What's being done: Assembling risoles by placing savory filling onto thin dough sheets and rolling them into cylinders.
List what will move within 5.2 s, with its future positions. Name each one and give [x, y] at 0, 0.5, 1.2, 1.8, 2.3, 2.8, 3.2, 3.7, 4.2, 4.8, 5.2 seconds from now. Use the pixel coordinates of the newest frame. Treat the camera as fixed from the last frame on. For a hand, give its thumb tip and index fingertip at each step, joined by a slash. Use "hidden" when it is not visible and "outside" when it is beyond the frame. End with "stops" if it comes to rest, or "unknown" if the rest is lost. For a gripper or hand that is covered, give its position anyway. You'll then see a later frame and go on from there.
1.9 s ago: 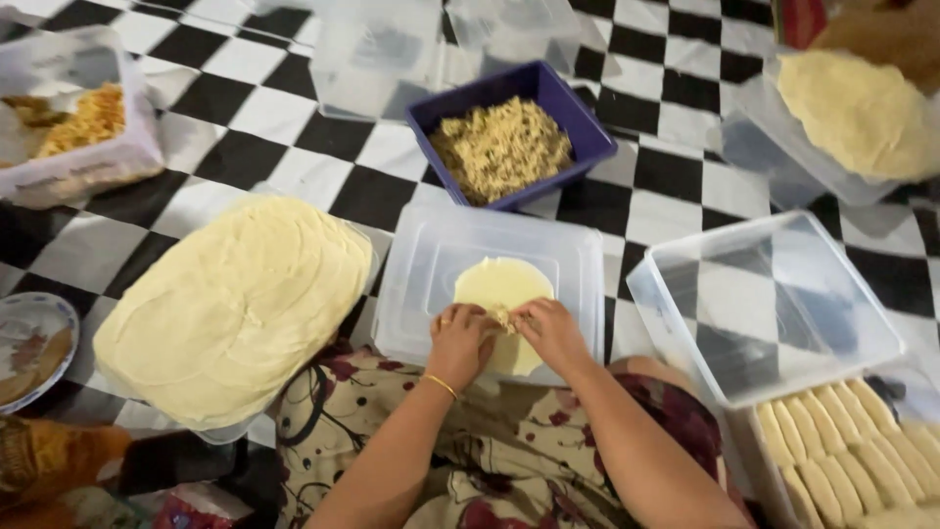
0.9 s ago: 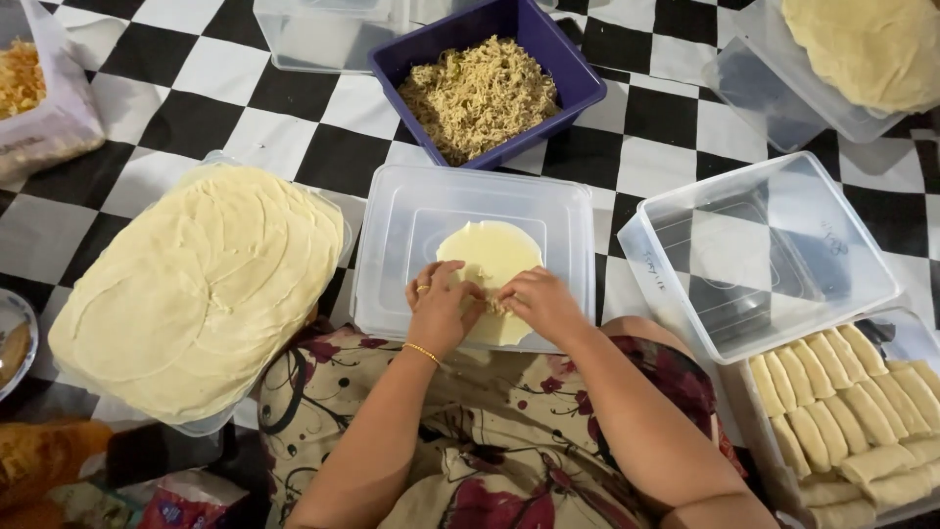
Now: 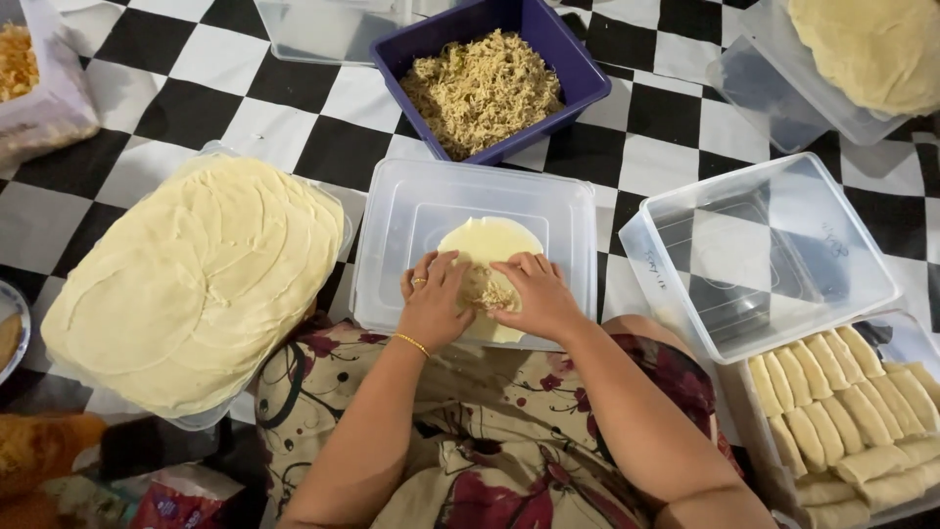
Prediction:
left hand: [471, 312]/[466, 269] [472, 307]/[470, 292] [470, 314]/[466, 310] [464, 280]/[460, 271] [445, 302]/[448, 297] [477, 312]/[483, 303] [482, 321]/[486, 290] [482, 322]/[486, 288] [491, 330]/[501, 291] [479, 324]/[481, 278] [479, 314]/[483, 287]
right hand: [493, 316]/[492, 272] [491, 308]/[493, 294] [516, 327]/[523, 321] [486, 311]/[474, 294] [484, 312]/[474, 285] [554, 302]/[555, 305] [505, 301]/[501, 300] [509, 282]/[508, 272] [507, 258]/[506, 254] [506, 281]/[504, 272] [497, 306]/[497, 288]

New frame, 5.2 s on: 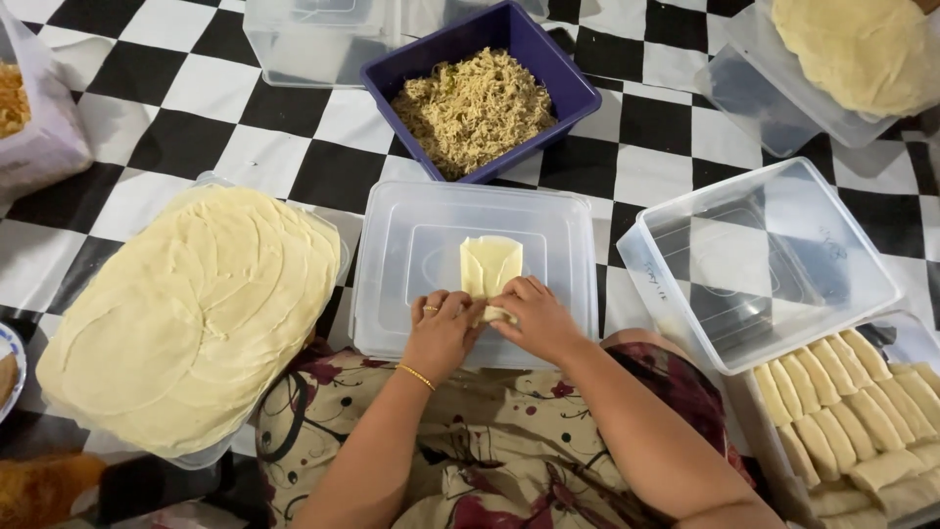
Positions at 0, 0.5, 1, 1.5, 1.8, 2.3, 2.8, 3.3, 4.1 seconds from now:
thin pale dough sheet (risole wrapper): [491, 279] [490, 270] [490, 257] [491, 248] [491, 238] [488, 269] [553, 255] [683, 332] hidden
left hand: [478, 334]/[480, 306] [477, 291]/[470, 275] [474, 271]/[477, 271] [469, 248]/[465, 234] [471, 250]/[473, 227] [432, 239]/[503, 244] [470, 327]/[481, 278] [313, 363]/[361, 338] [351, 365]/[383, 346]
right hand: [495, 325]/[494, 307] [503, 293]/[505, 288] [516, 281]/[506, 275] [514, 245]/[511, 237] [514, 252]/[506, 228] [503, 280]/[508, 224] [558, 260]/[545, 242] [680, 340]/[687, 333] [679, 283]/[697, 256]

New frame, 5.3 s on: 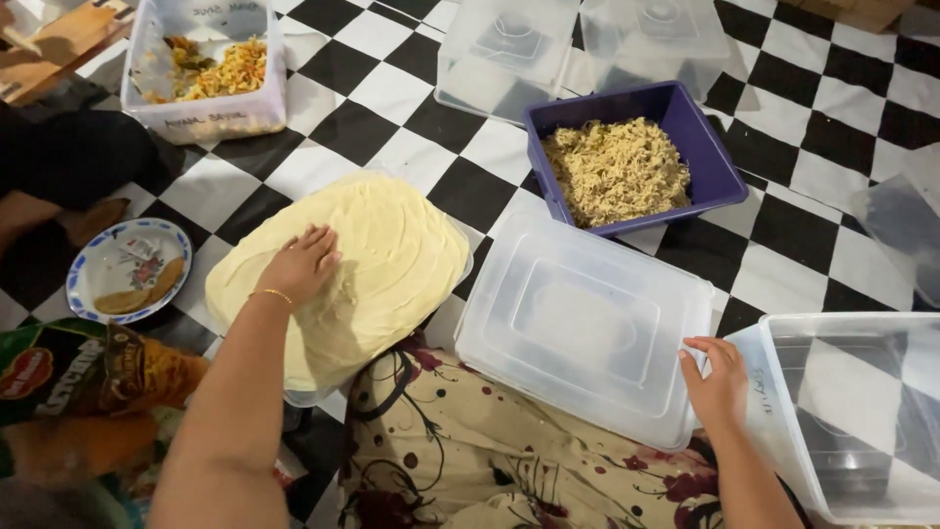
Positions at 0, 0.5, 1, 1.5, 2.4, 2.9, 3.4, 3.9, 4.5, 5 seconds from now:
thin pale dough sheet (risole wrapper): hidden [293, 294] [292, 291] [295, 302] [310, 310] [259, 337] [436, 391] [618, 329] [604, 325] [608, 318]
left hand: [338, 255]/[331, 235] [340, 253]/[324, 231] [314, 249]/[307, 248] [312, 265]/[306, 257] [284, 295]/[284, 283] [243, 367]/[239, 368] [397, 375]/[396, 369] [594, 289]/[591, 286] [562, 385]/[567, 359] [621, 280]/[620, 257]
right hand: [681, 354]/[685, 347] [681, 353]/[685, 344] [684, 356]/[688, 345] [684, 355]/[687, 346] [338, 298]/[323, 279] [304, 361]/[283, 347] [467, 369]/[462, 368] [677, 304]/[671, 317] [615, 397]/[614, 377] [672, 261]/[672, 254]

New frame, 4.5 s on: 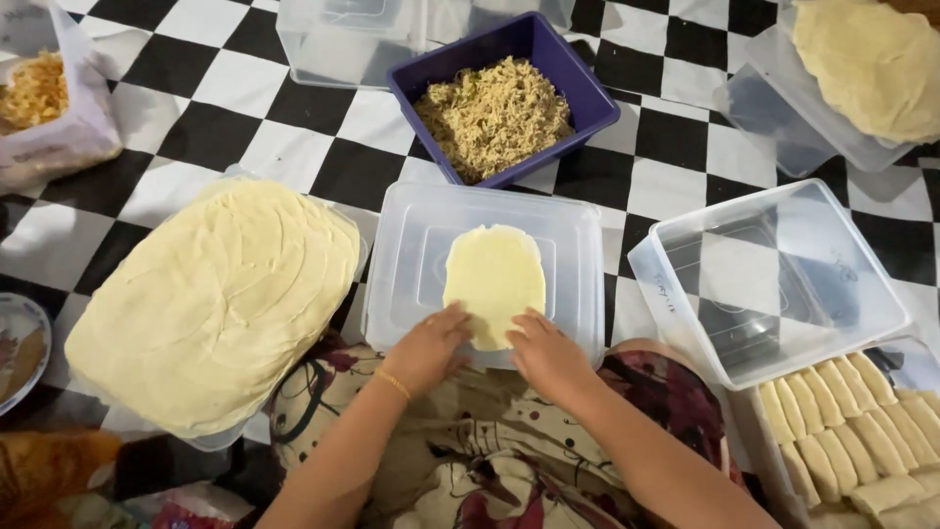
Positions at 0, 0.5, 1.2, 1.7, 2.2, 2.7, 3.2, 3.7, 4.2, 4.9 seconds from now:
portion of shredded savory filling: hidden hidden hidden [518, 157] [495, 290] [502, 298] [500, 299] [497, 298] [492, 299] [501, 296]
left hand: [465, 357]/[465, 331] [493, 242]/[487, 218] [463, 224]/[463, 217] [453, 225]/[454, 219] [477, 289]/[479, 279] [485, 305]/[474, 298] [490, 311]/[492, 292] [480, 303]/[466, 295] [480, 301]/[479, 294] [482, 278]/[484, 264]
right hand: [517, 356]/[513, 336] [539, 211]/[538, 203] [470, 126]/[480, 130] [529, 161]/[526, 141] [509, 295]/[501, 275] [509, 300]/[507, 292] [513, 296]/[509, 289] [499, 314]/[495, 283] [513, 293]/[498, 292] [512, 157]/[504, 155]

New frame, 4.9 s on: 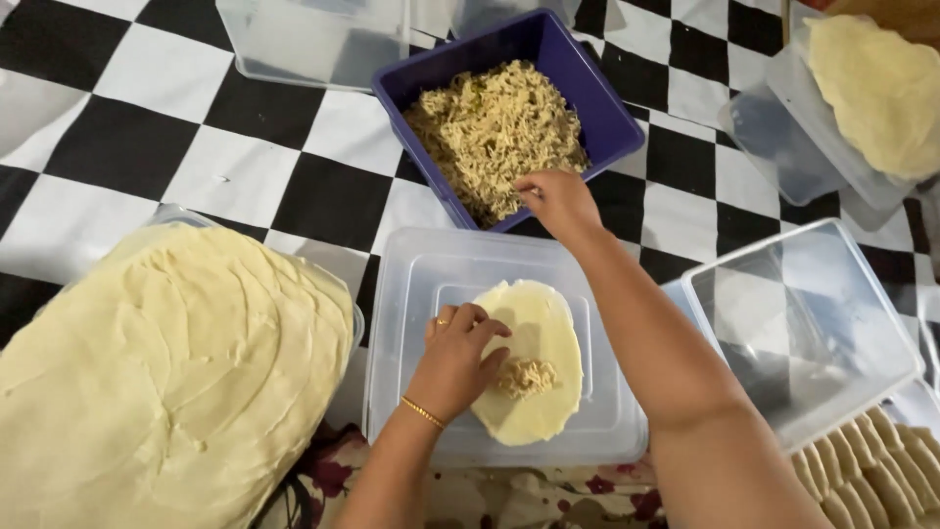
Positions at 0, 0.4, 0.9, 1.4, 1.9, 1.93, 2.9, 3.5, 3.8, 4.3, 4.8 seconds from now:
portion of shredded savory filling: [526, 378] [526, 378] [526, 378] [526, 378] [526, 378] [526, 378] [505, 385] [510, 368] hidden hidden hidden
left hand: [504, 357]/[504, 337] [504, 350]/[501, 333] [502, 350]/[501, 334] [502, 348]/[500, 332] [498, 345]/[497, 329] [497, 345]/[496, 330] [482, 433]/[476, 416] [484, 380]/[474, 375] [479, 372]/[472, 367] [457, 383]/[448, 371] [477, 394]/[487, 388]
right hand: [526, 194]/[516, 191] [512, 170]/[511, 174] [521, 200]/[528, 198] [516, 186]/[515, 182] [494, 197]/[493, 192] [493, 195]/[494, 189] [524, 391]/[524, 389] [548, 390]/[548, 383] [508, 401]/[503, 383] [503, 403]/[494, 377] [566, 406]/[559, 379]

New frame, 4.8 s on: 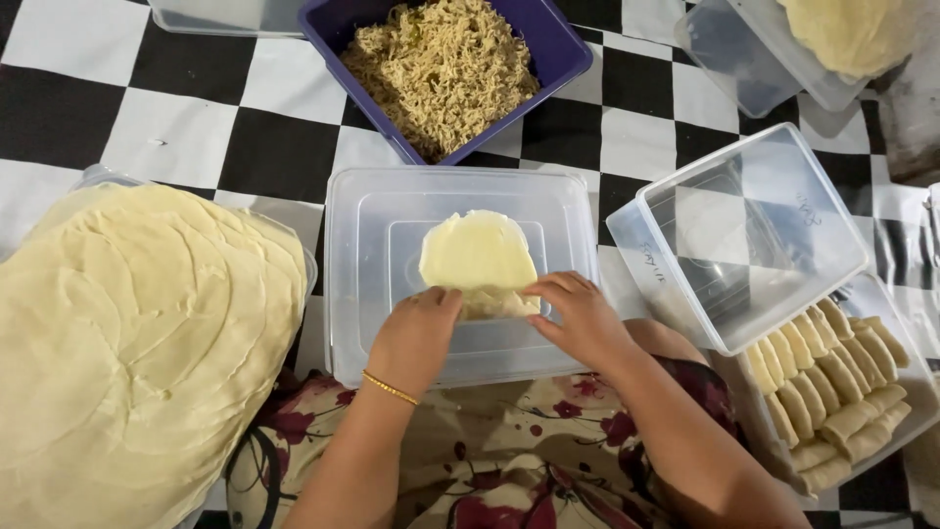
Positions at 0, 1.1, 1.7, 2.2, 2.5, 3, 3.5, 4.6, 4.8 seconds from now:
thin pale dough sheet (risole wrapper): [479, 266] [484, 260] [483, 266] [481, 265] [479, 260] [480, 249] [480, 228] [482, 190] [490, 218]
left hand: [443, 314]/[453, 308] [473, 316]/[477, 291] [481, 336]/[475, 306] [471, 328]/[472, 304] [475, 316]/[471, 286] [471, 277]/[460, 256] [459, 241]/[456, 226] [453, 215]/[458, 183] [468, 236]/[485, 222]
right hand: [533, 320]/[524, 295] [510, 314]/[504, 305] [509, 252]/[519, 259] [496, 311]/[504, 285] [492, 311]/[494, 288] [499, 270]/[495, 258] [503, 235]/[500, 234] [501, 209]/[491, 173] [486, 217]/[493, 191]

